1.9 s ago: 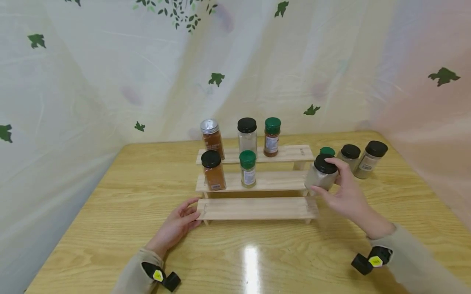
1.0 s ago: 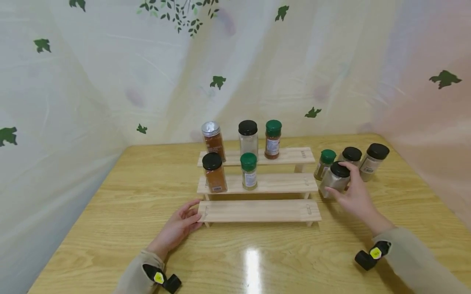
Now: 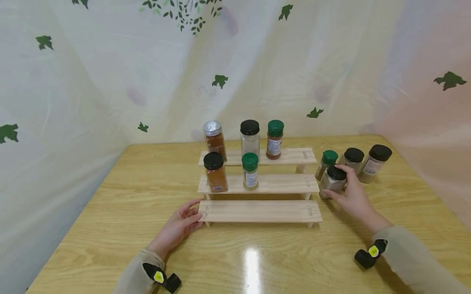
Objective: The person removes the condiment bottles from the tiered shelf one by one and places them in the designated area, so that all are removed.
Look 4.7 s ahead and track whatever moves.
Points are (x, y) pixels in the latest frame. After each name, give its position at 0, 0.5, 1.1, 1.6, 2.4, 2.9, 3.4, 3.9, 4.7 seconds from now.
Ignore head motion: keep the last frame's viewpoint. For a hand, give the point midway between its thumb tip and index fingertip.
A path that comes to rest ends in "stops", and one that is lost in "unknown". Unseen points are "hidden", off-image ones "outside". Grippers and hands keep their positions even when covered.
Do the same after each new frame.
right hand: (332, 179) (333, 177) (336, 165) (302, 164) (255, 168) (251, 171) (251, 170) (251, 169) (256, 176)

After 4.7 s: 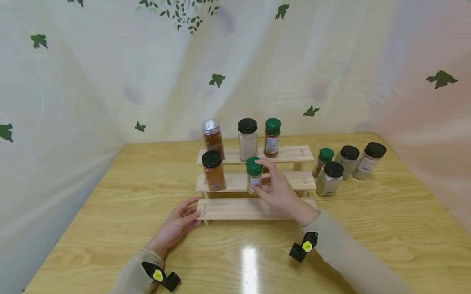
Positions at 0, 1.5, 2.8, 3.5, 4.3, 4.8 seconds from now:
green-lidded jar of pale spice: (255, 176) (347, 187) (354, 179) (353, 179) (352, 178) (349, 176)
right hand: (254, 174) (349, 184) (357, 175) (356, 176) (353, 174) (363, 158)

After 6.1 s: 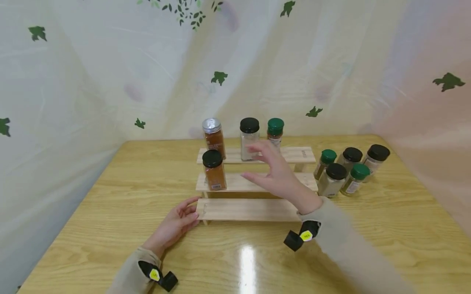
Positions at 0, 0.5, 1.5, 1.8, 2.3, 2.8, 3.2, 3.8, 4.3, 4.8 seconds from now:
black-lidded jar of orange spice: (214, 170) (214, 170) (214, 170) (214, 169) (214, 169) (215, 172) (219, 174) (234, 178) (255, 182) (273, 189)
right hand: (244, 161) (217, 166) (212, 169) (212, 169) (213, 168) (214, 170) (218, 172) (233, 178) (254, 182) (274, 189)

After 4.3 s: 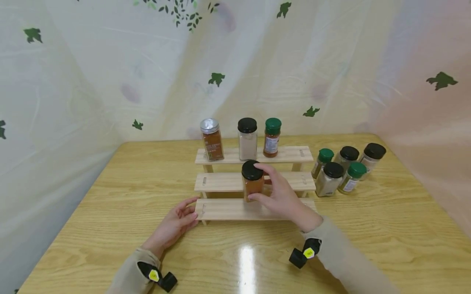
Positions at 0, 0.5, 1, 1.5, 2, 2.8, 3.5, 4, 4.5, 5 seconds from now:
black-lidded jar of orange spice: (253, 181) (271, 188) (297, 195) (333, 200) (360, 197) (381, 192) (376, 181) stops
right hand: (253, 181) (272, 188) (297, 196) (331, 200) (358, 197) (382, 188) (380, 178) stops

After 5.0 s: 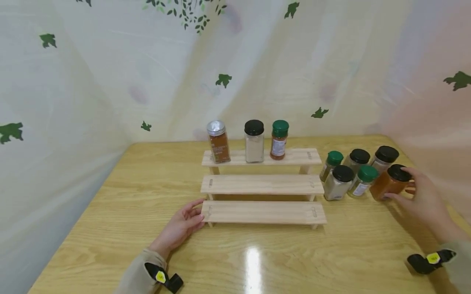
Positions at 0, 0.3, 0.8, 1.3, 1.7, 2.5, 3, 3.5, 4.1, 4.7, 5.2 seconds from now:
green-lidded jar of red spice: (279, 140) (279, 140) (279, 140) (279, 140) (279, 140) (279, 140) (279, 140) (279, 140) (279, 140) (281, 144) (291, 159)
right hand: (393, 182) (390, 182) (396, 174) (369, 146) (317, 138) (280, 133) (278, 136) (278, 135) (278, 135) (280, 142) (291, 154)

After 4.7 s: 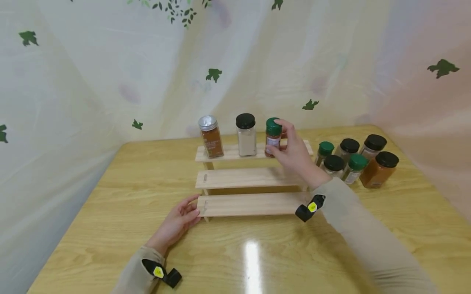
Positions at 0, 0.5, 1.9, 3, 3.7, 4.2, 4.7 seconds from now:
green-lidded jar of red spice: (273, 137) (284, 152) (339, 193) (338, 194) (339, 190) stops
right hand: (272, 135) (282, 147) (338, 189) (338, 192) (339, 186) (331, 162) (295, 157)

